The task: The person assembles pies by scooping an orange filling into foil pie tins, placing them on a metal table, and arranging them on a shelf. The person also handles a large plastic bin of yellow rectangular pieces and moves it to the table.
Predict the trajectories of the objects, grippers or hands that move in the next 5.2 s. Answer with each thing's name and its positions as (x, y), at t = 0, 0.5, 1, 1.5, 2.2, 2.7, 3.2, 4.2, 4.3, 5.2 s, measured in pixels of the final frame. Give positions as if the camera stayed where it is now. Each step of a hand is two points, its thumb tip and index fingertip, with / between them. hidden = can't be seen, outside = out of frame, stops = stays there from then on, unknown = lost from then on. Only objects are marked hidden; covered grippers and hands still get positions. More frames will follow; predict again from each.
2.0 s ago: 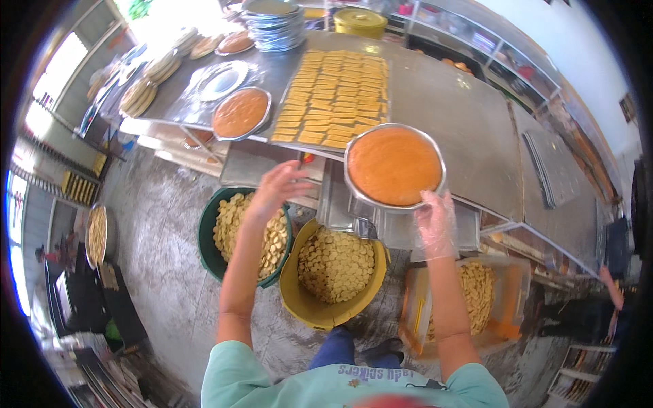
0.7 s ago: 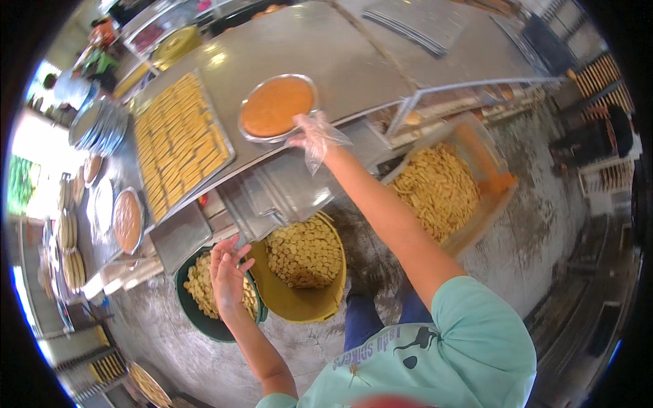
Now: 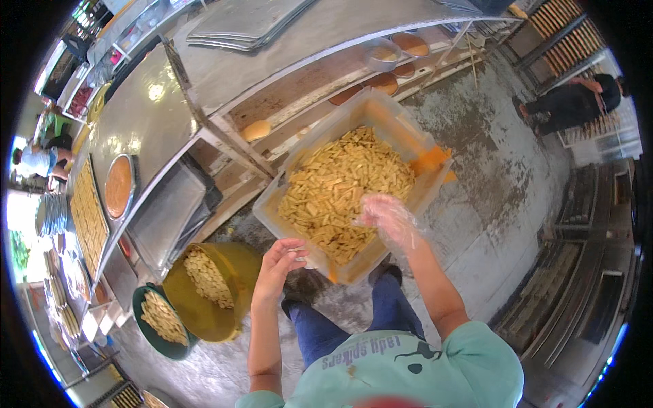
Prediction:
round metal cake pan: (347, 94) (347, 94) (347, 94) (332, 93) (333, 104) (350, 215) (250, 383) outside outside outside
round golden cake: (347, 94) (347, 94) (347, 94) (332, 93) (332, 103) (350, 214) (250, 384) outside outside outside
golden cake in metal pan: (381, 84) (381, 84) (381, 84) (383, 83) (409, 83) (413, 161) (304, 306) (214, 357) (198, 354) (136, 386)
left hand: (295, 252)/(300, 241) (374, 161)/(368, 155) (323, 102)/(317, 102) (309, 111)/(304, 111) (318, 114)/(317, 117) (344, 249)/(337, 243) (275, 405)/(267, 402) outside outside outside
right hand: (368, 203)/(364, 201) (427, 140)/(423, 127) (396, 96)/(395, 100) (388, 91)/(385, 92) (424, 92)/(420, 88) (443, 165)/(431, 152) (364, 271)/(349, 249) (263, 322)/(247, 299) (241, 320)/(229, 296) (150, 370)/(144, 360)

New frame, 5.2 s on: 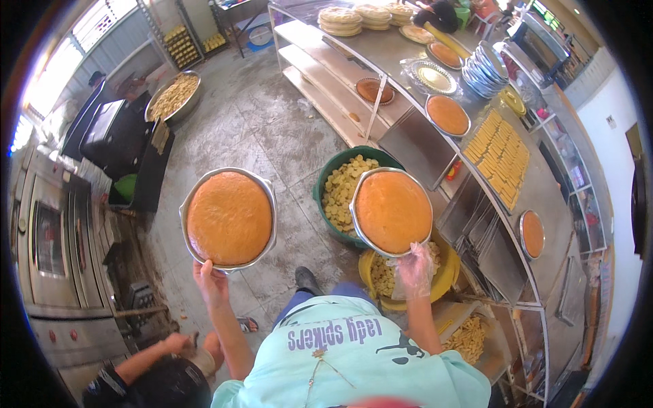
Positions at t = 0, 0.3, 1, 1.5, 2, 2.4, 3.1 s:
round metal cake pan: (229, 219) (240, 154) (286, 68) (325, 44) (342, 37) (381, 27) (393, 42)
round golden cake: (229, 218) (241, 153) (286, 68) (325, 44) (342, 37) (383, 29) (398, 43)
golden cake in metal pan: (393, 211) (371, 166) (382, 66) (383, 44) (390, 40) stops
left hand: (209, 262)/(205, 248) (209, 181)/(210, 172) (257, 74)/(259, 71) (300, 42)/(305, 41) (321, 35)/(324, 33) (361, 34)/(366, 28) (381, 46)/(388, 39)
right hand: (413, 245)/(417, 230) (389, 205)/(396, 195) (388, 96)/(397, 98) (389, 63)/(392, 67) (395, 55)/(396, 58) (373, 27)/(402, 33) (387, 43)/(410, 49)

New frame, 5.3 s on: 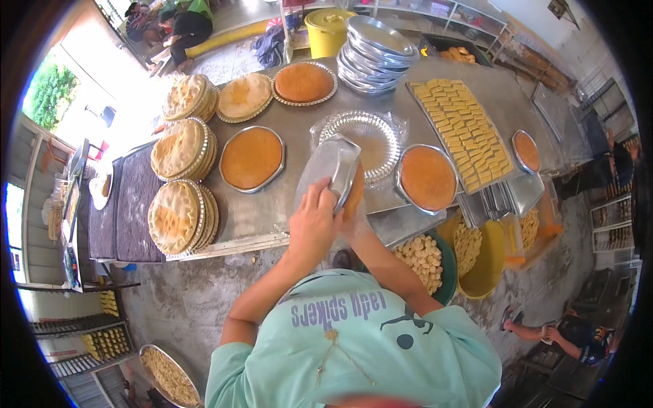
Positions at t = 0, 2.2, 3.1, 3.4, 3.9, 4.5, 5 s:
round metal cake pan: (328, 178) (307, 199) stops
round golden cake: (355, 191) hidden hidden hidden hidden (296, 178) (271, 230)
fluted foil pie plate: (364, 145) (364, 145) (358, 137) (359, 136) (350, 106) (286, 183) (250, 247)
left hand: (338, 213)/(331, 201) (332, 129)/(330, 120) (329, 126)/(331, 110) (334, 130)/(333, 112) (330, 105)/(332, 97) (271, 168)/(301, 155) (226, 245)/(253, 224)

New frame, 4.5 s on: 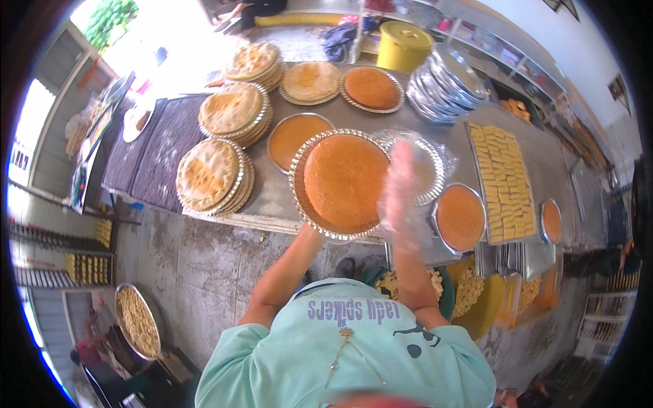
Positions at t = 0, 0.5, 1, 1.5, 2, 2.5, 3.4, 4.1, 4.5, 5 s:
round golden cake: (348, 182) (304, 223) (200, 268) (167, 219) (166, 158) hidden hidden hidden hidden hidden
fluted foil pie plate: (342, 185) (285, 233) (174, 283) (154, 236) (159, 171) (147, 190) hidden hidden hidden hidden
left hand: (327, 164)/(356, 161) (253, 222)/(286, 211) (159, 314)/(164, 300) (175, 317)/(180, 307) (178, 297)/(185, 290) (166, 293)/(173, 279) (234, 343)/(257, 327) (321, 228)/(341, 216) (423, 204)/(436, 197) (465, 176)/(464, 168)
right hand: (383, 168)/(401, 141) (342, 233)/(332, 223) (215, 275)/(216, 264) (172, 220)/(177, 214) (169, 157)/(171, 152) (195, 246)/(197, 247) (353, 340)/(356, 332) (483, 274)/(481, 274) (490, 247)/(485, 249) (478, 248)/(473, 249)

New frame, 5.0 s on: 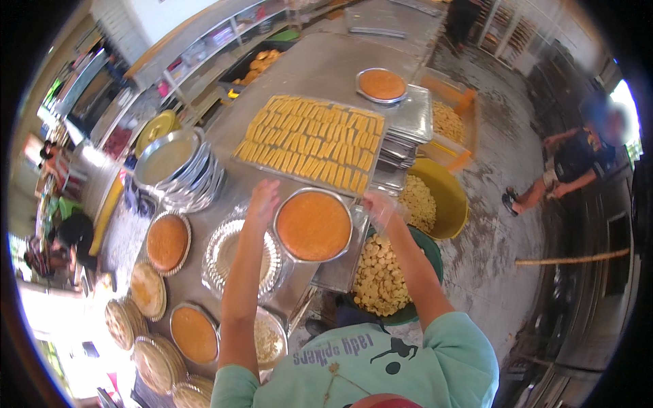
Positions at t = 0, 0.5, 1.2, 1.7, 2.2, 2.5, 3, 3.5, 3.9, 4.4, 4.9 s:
round metal cake pan: (382, 86) (382, 86) (383, 83) (414, 80) (343, 152) (348, 150) (351, 154) (354, 147) (341, 151) (269, 243) (226, 343)
round golden cake: (382, 84) (382, 84) (383, 81) (414, 79) (342, 150) (348, 148) (351, 153) (355, 146) (341, 150) (269, 242) (226, 343)
baking tray of yellow biscuit sticks: (312, 143) (321, 146) (323, 141) (338, 115) (353, 87) stops
stack of empty metal pans: (181, 171) (181, 171) (181, 171) (181, 171) (181, 171) (181, 171) (190, 168) (239, 122) (252, 108) (239, 114) (239, 114)
left hand: (277, 191)/(272, 183) (265, 169)/(267, 175) (282, 171)/(286, 174) (318, 130)/(314, 138) (299, 167)/(298, 156) (181, 213)/(186, 211) (165, 195)/(180, 199) (206, 148)/(217, 157) (216, 135)/(225, 142) (237, 231)/(246, 223) (204, 366)/(202, 352)
right hand: (364, 196)/(364, 200) (405, 122)/(406, 119) (401, 89)/(400, 91) (442, 100)/(439, 99) (381, 165)/(376, 158) (388, 169)/(387, 164) (399, 174)/(396, 165) (405, 174)/(401, 162) (394, 175)/(391, 162) (339, 233)/(329, 221) (280, 302)/(281, 290)

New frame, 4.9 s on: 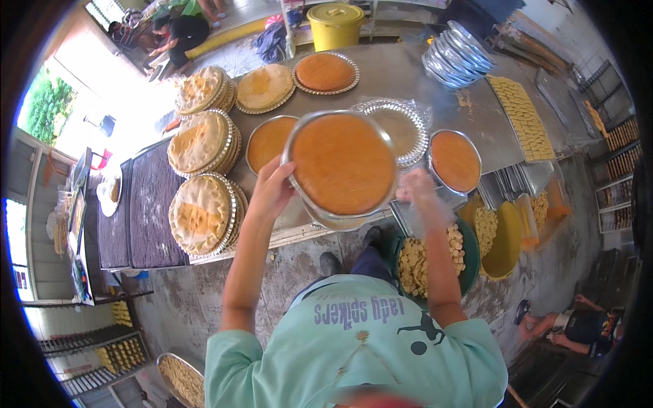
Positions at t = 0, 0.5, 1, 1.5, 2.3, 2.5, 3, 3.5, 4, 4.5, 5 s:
round metal cake pan: (341, 164) (281, 209) (306, 190) (323, 161) (342, 161) (349, 171) (374, 170) (373, 168) (378, 181) (384, 81) (387, 80)
round golden cake: (343, 164) (281, 210) (306, 190) (329, 159) (350, 160) (356, 170) (369, 170) (381, 170) (406, 187) (452, 187) (458, 193)
round metal cake pan: (335, 220) (351, 200) (397, 78) stops
left hand: (292, 165)/(300, 155) (235, 239)/(237, 222) (269, 221)/(270, 212) (313, 176)/(308, 175) (343, 186)/(333, 185) (352, 189)/(341, 187) (368, 199)/(363, 184) (369, 196)/(359, 185) (398, 195)/(393, 185) (353, 59)/(346, 64) (365, 76)/(357, 81)
right hand: (400, 181)/(403, 177) (379, 207)/(384, 193) (411, 99)/(412, 97) (360, 141)/(355, 119) (348, 187)/(354, 154) (349, 186)/(360, 150) (363, 187)/(392, 146) (375, 183)/(395, 144) (382, 185)/(383, 164) (469, 184)/(452, 168) (486, 217)/(473, 205)

